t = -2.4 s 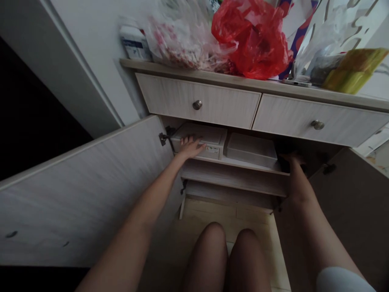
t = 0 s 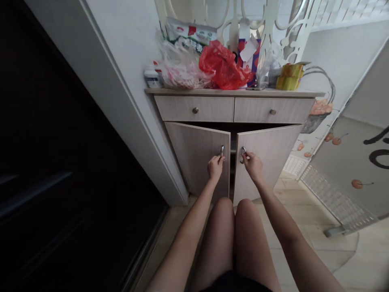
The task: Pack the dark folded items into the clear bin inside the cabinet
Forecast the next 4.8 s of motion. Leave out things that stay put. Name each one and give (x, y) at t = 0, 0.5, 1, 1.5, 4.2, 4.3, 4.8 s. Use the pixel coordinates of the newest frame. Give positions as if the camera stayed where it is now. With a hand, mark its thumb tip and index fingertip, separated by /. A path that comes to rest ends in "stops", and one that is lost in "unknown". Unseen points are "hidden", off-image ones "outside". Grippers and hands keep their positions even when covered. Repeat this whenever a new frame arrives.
left cabinet door: (199, 158) (202, 157) (203, 155) (202, 157) (182, 170) (171, 178) (147, 178)
right cabinet door: (264, 162) (264, 159) (268, 158) (268, 158) (288, 176) (301, 184) (304, 182)
left hand: (223, 158)/(224, 159) (228, 148)/(228, 150) (230, 145)/(229, 148) (229, 145)/(228, 147) (177, 177)/(182, 184) (149, 183)/(158, 189) (105, 179)/(108, 183)
right hand: (244, 154)/(243, 155) (236, 143)/(238, 146) (236, 141)/(237, 142) (236, 143)/(237, 146) (298, 188)/(294, 191) (329, 196)/(325, 204) unknown

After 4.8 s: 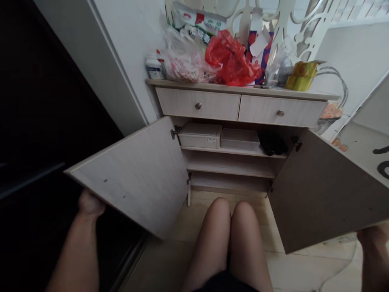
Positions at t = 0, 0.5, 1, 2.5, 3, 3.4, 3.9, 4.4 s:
right cabinet door: (306, 187) (311, 181) stops
clear plastic bin: (239, 140) (239, 140) (241, 141) (235, 196) stops
dark plaid folded umbrella: hidden hidden hidden (263, 144) (241, 187) (232, 186) stops
left hand: (96, 174)/(101, 178) (207, 141)/(209, 139) (227, 144)/(229, 146) (215, 201)/(214, 193) (215, 203)/(215, 192) (214, 201)/(215, 193) stops

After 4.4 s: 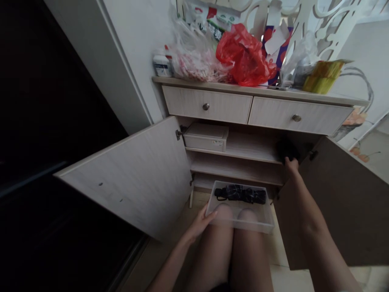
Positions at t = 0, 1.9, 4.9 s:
clear plastic bin: (240, 206) (240, 205) (272, 175)
white storage box: (206, 137) (206, 137) (210, 157)
dark plaid folded umbrella: (241, 195) (240, 192) (273, 161)
navy folded umbrella: (286, 152) (239, 204) (271, 171)
left hand: (218, 211)/(218, 201) (217, 210)/(217, 200) (181, 156)/(186, 158)

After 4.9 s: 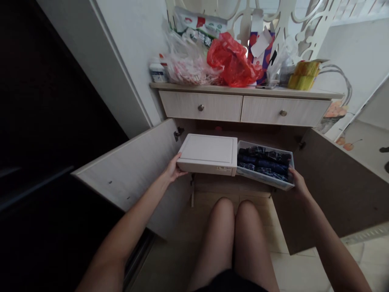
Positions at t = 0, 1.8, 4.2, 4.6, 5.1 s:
left cabinet door: (143, 174) (143, 174) (156, 176) (197, 162) (205, 155)
right cabinet door: (328, 191) (328, 191) (311, 187) (276, 165) (270, 159)
clear plastic bin: (265, 166) (241, 142) (237, 135) (237, 135) hidden
white storage box: (208, 154) (236, 141) (236, 134) (236, 134) hidden
left hand: (181, 154)/(186, 157) (218, 144)/(212, 142) (134, 197)/(138, 196) (208, 175)/(208, 174) (231, 153)/(232, 152)
right hand: (287, 168)/(284, 165) (262, 142)/(257, 143) (337, 212)/(337, 207) (265, 175)/(266, 176) (243, 148)/(244, 151)

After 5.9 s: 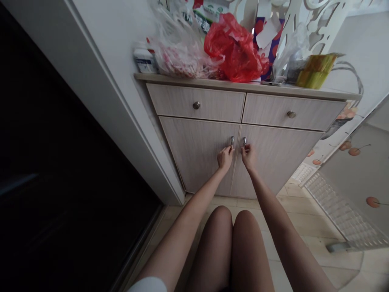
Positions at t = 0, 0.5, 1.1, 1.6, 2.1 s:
left hand: (233, 150)/(233, 149) (233, 149)/(234, 149) (232, 150)/(233, 149) (232, 150)/(234, 149) (223, 176)/(221, 163)
right hand: (242, 145)/(244, 149) (242, 145)/(244, 149) (242, 145)/(244, 149) (242, 145)/(243, 148) (256, 173)/(258, 155)

